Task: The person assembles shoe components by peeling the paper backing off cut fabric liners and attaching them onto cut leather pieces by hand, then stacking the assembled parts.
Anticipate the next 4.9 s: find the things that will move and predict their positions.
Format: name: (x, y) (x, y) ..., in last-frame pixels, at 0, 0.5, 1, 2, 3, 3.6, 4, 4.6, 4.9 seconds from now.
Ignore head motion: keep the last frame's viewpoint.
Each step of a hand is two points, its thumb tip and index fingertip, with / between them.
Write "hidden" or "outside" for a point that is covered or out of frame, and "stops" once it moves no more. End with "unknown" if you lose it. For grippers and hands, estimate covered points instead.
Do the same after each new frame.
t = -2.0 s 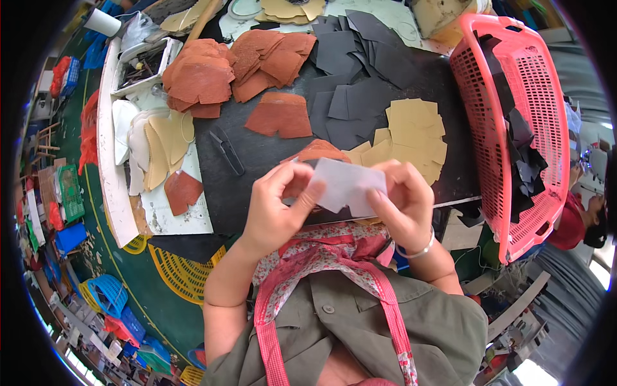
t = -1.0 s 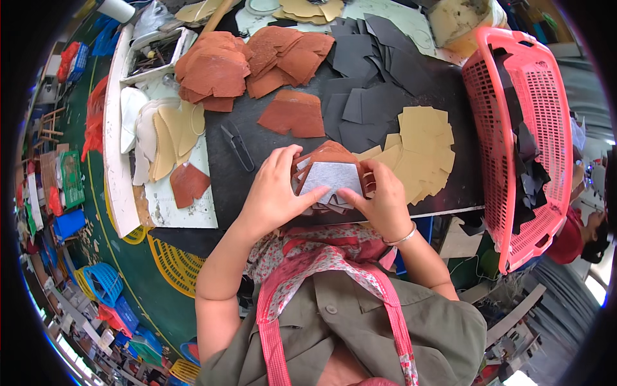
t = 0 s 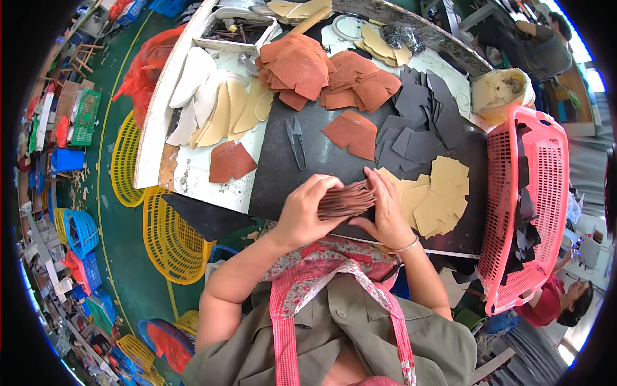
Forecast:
white fabric liner: (316, 215) (267, 206) (217, 195) (250, 126) stops
stack of lined brown leather pieces: (346, 201) (311, 210) (212, 186) (242, 118) stops
notched brown leather piece: (351, 133) (351, 133) (342, 157) (312, 189) (329, 191) stops
brown leather piece with white spot: (231, 161) (231, 161) (231, 161) (232, 169) (341, 155) (331, 153) stops
black thread snips: (296, 143) (296, 143) (296, 143) (296, 143) (296, 143) (320, 158) (335, 168) (339, 171) (358, 169)
left hand: (343, 214)/(340, 184) (314, 229)/(306, 190) (213, 195)/(205, 172) (233, 179)/(215, 168) (330, 176)/(324, 155) (331, 198)/(329, 176) (323, 200)/(320, 180) stops
right hand: (354, 219)/(369, 176) (323, 240)/(328, 172) (365, 170)/(363, 158) (331, 186)/(331, 179) (353, 187)/(349, 174) (340, 126)/(346, 125) (332, 178)/(341, 179) (339, 175)/(349, 179) (357, 171)/(364, 175)

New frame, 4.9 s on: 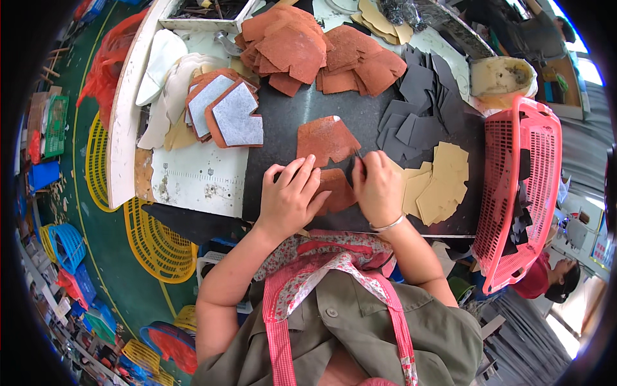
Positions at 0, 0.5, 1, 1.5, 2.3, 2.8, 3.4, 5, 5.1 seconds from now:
black thread snips: (359, 158) (358, 137) hidden hidden hidden hidden (359, 101) stops
notched black liner piece: hidden hidden hidden hidden hidden hidden (420, 134) (330, 213) (330, 213)
left hand: (324, 191)/(317, 170) (327, 164)/(330, 155) (315, 156)/(317, 142) (319, 157)/(320, 145) (317, 156)/(318, 146) (314, 154)/(313, 138) (343, 161)/(349, 151) (301, 199)/(295, 203) (301, 199)/(295, 203)
right hand: (357, 159)/(365, 164) (353, 139)/(363, 142) (361, 173)/(352, 165) (355, 161)/(347, 144) (356, 152)/(346, 133) (350, 158)/(344, 145) (408, 132)/(417, 130) (333, 209)/(346, 210) (332, 209)/(345, 211)

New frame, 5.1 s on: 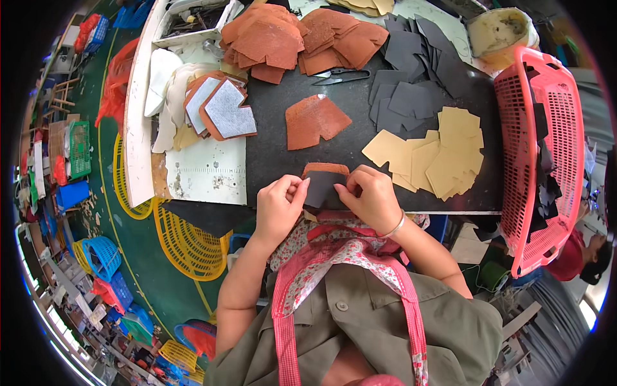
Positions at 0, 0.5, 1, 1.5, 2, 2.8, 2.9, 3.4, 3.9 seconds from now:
white fabric liner with tan backing: (385, 150) (379, 148) (396, 156) (389, 155) (473, 126) (416, 102) (441, 96) (493, 93) (385, 161)
white fabric liner with tan backing: hidden hidden hidden hidden hidden (372, 111) (403, 99) (410, 102) (415, 103)
left hand: (306, 182)/(301, 187) (319, 189)/(311, 186) (390, 159)/(397, 161) (356, 137)/(363, 146) (367, 125)/(363, 135) (368, 125)/(363, 99) (387, 119)/(377, 85) (418, 128)/(416, 108) (377, 156)/(367, 135)
right hand: (339, 190)/(352, 191) (372, 151)/(392, 138) (410, 178)/(416, 173) (405, 196)/(405, 185) (490, 155)/(489, 150) (428, 111)/(431, 114) (447, 105)/(449, 108) (487, 117)/(487, 118) (398, 186)/(396, 191)

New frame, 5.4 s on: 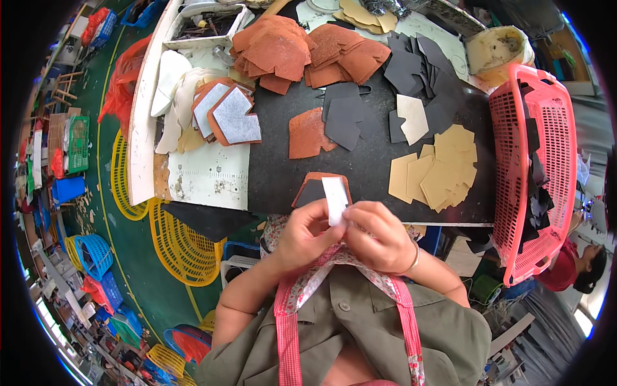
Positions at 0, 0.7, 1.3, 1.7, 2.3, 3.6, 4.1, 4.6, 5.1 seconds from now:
brown leather piece with white spot: (309, 133) (309, 133) (316, 130) (337, 187) (327, 188) (331, 187) (333, 186) (340, 190) (351, 183)
white fabric liner with tan backing: (335, 199) (328, 197) (350, 204) stops
left hand: (338, 229)/(339, 213) (315, 198)/(305, 202) (302, 158)/(305, 143) (324, 191)/(325, 177) (327, 131)/(329, 114) (331, 187)/(334, 174) (334, 185)/(336, 169) (333, 183)/(338, 170) (345, 207)/(335, 178)
right hand: (351, 235)/(351, 224) (339, 200)/(353, 204) (349, 132)/(348, 122) (352, 119)/(359, 117) (349, 133)/(352, 124) (340, 179)/(342, 174) (345, 176)/(347, 170) (346, 171)/(349, 168) (402, 212)/(406, 214)

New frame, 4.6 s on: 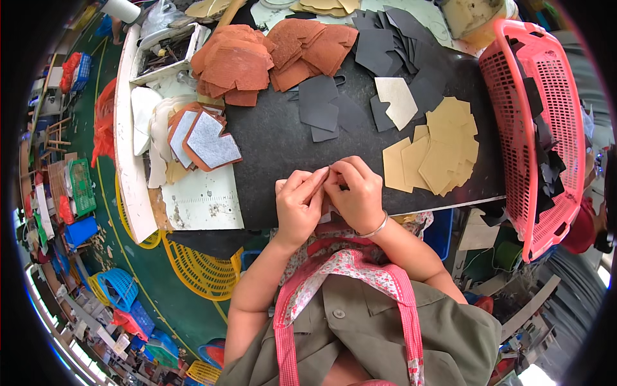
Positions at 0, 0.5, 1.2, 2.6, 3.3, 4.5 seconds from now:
white fabric liner with tan backing: (396, 101) (396, 101) (396, 101) (396, 101) (396, 101) (393, 132)
left hand: (324, 186)/(326, 171) (341, 208)/(324, 181) (309, 198)/(310, 200) (326, 198)/(320, 197) (330, 207)/(322, 197) (388, 152)/(380, 142)
right hand: (335, 171)/(337, 167) (402, 204)/(407, 204) (339, 172)/(348, 163) (356, 231)/(358, 225) (356, 208)/(365, 203) (413, 151)/(409, 152)

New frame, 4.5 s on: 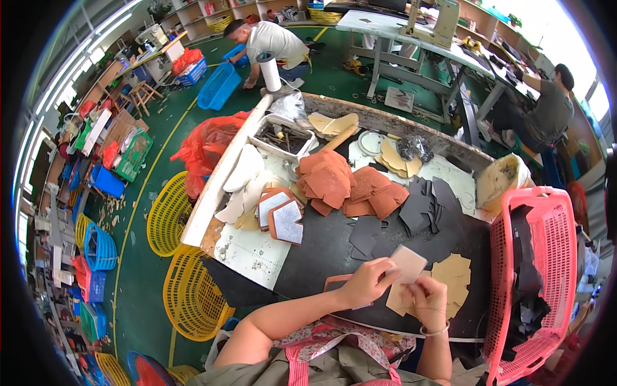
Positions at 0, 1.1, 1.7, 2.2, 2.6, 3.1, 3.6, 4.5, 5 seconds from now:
white fabric liner with tan backing: (407, 264) (383, 292) (340, 308) (343, 289) (344, 289) (348, 291) stops
tan backing paper: hidden hidden (395, 345) (375, 337) stops
notched black liner piece: (365, 234) (365, 234) (365, 234) (365, 234) (365, 234) (365, 234) (365, 231) (399, 220) (334, 204)
notched brown leather piece: hidden hidden hidden hidden hidden hidden (331, 178) (332, 210) (329, 258)
left hand: (399, 277)/(396, 270) (382, 327)/(377, 305) (342, 312)/(335, 318) (336, 297)/(330, 297) (336, 295)/(325, 303) (340, 295)/(324, 295) (330, 206)/(335, 193) (320, 222)/(319, 214) (320, 267)/(323, 256)
right hand: (416, 283)/(413, 282) (387, 299)/(392, 305) (397, 334)/(406, 323) (358, 293)/(367, 296) (354, 293)/(364, 296) (365, 256)/(373, 251) (359, 258)/(364, 249) (404, 235)/(402, 237) (351, 208)/(347, 214)

